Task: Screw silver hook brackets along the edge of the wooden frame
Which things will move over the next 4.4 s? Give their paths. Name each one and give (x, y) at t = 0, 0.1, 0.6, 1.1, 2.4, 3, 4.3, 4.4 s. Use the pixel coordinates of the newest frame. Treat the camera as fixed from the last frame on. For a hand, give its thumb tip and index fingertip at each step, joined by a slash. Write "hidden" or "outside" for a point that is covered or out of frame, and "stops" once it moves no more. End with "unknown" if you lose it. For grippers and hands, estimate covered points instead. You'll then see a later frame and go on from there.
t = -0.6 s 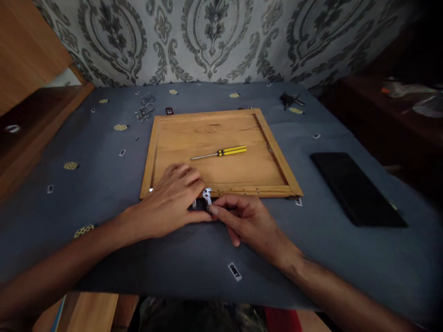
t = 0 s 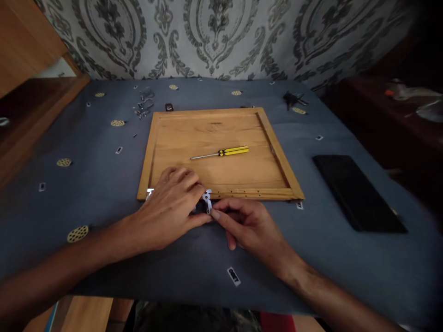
right hand: (202, 214)/(209, 219) (204, 213)/(209, 218) (209, 211)/(209, 217) (211, 210)/(210, 218) (209, 211)/(208, 219) (210, 211)/(209, 217) (220, 204)/(205, 196) (220, 206)/(202, 198)

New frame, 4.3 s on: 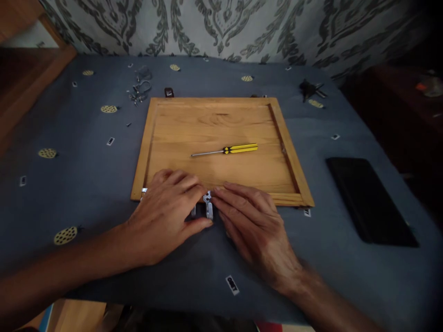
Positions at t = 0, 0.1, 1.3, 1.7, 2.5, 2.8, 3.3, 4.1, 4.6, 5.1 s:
left hand: (210, 218)/(204, 201) (210, 218)/(204, 201) (207, 216)/(201, 196) (193, 186)/(196, 182) (208, 218)/(198, 201) (208, 218)/(198, 202) (208, 217)/(199, 203) (194, 228)/(184, 199) (200, 224)/(193, 201) (197, 218)/(192, 203)
right hand: (223, 210)/(206, 200) (222, 212)/(203, 202) (219, 214)/(203, 206) (218, 216)/(202, 209) (217, 217)/(203, 208) (217, 217)/(204, 208) (216, 215)/(203, 207) (222, 213)/(202, 210) (222, 214)/(197, 208) (223, 213)/(201, 210)

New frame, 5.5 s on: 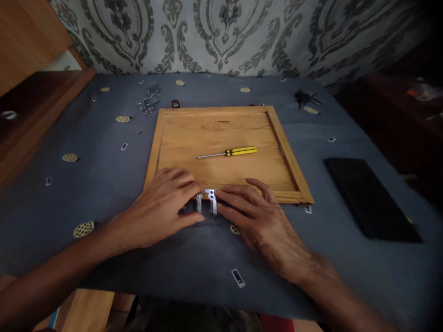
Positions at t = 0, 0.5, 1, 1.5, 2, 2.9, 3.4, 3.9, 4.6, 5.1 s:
left hand: (203, 214)/(200, 199) (192, 192)/(190, 182) (165, 161)/(169, 161) (146, 146)/(152, 146) (121, 139)/(131, 134) (141, 129)/(142, 132) (206, 183)/(202, 188) (209, 188)/(201, 192) (210, 187)/(205, 191) (211, 191)/(208, 192)
right hand: (225, 209)/(206, 205) (225, 213)/(214, 209) (226, 214)/(212, 208) (232, 208)/(212, 209) (234, 205)/(211, 206) (236, 206)/(205, 205) (227, 210)/(206, 207) (223, 210)/(212, 209) stops

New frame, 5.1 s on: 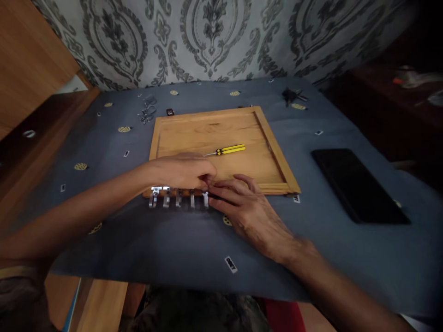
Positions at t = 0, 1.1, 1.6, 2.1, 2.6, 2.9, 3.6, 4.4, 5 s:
yellow and black screwdriver: (221, 150) (221, 150) (221, 150) (221, 150) (221, 150) (221, 152) (265, 135) (218, 169) (217, 170)
left hand: (204, 187)/(201, 189) (204, 206)/(199, 193) (207, 207)/(196, 196) stops
right hand: (216, 206)/(205, 204) (214, 209)/(204, 203) (217, 206)/(203, 204) (219, 205)/(204, 204) (231, 193)/(208, 191) (241, 152)/(228, 139) (319, 89)/(296, 111) (220, 158)/(223, 159) (215, 163)/(221, 163)

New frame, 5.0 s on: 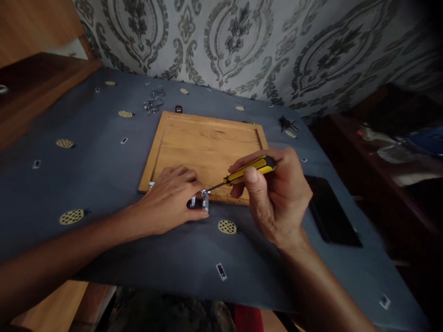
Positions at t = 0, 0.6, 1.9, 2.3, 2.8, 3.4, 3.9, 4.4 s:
yellow and black screwdriver: (237, 176) (231, 171) (233, 176) (240, 176) (237, 175) (232, 177) (231, 177) (228, 175)
right hand: (240, 169)/(241, 170) (225, 170)/(233, 168) (224, 173)/(240, 175) (235, 168)/(253, 175) (229, 170)/(246, 176) (226, 174)/(238, 172) (228, 174)/(232, 168) (220, 178)/(231, 171)

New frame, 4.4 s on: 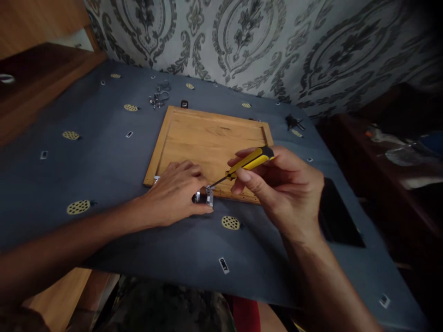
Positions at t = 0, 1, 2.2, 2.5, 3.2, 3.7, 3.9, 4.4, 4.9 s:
right hand: (230, 172)/(241, 165) (237, 168)/(258, 171) (223, 167)/(242, 166) (222, 171)/(236, 168) (236, 163)/(250, 167) (232, 171)/(239, 164) (222, 174)/(245, 171) (224, 171)/(241, 170) (220, 172)/(244, 171)

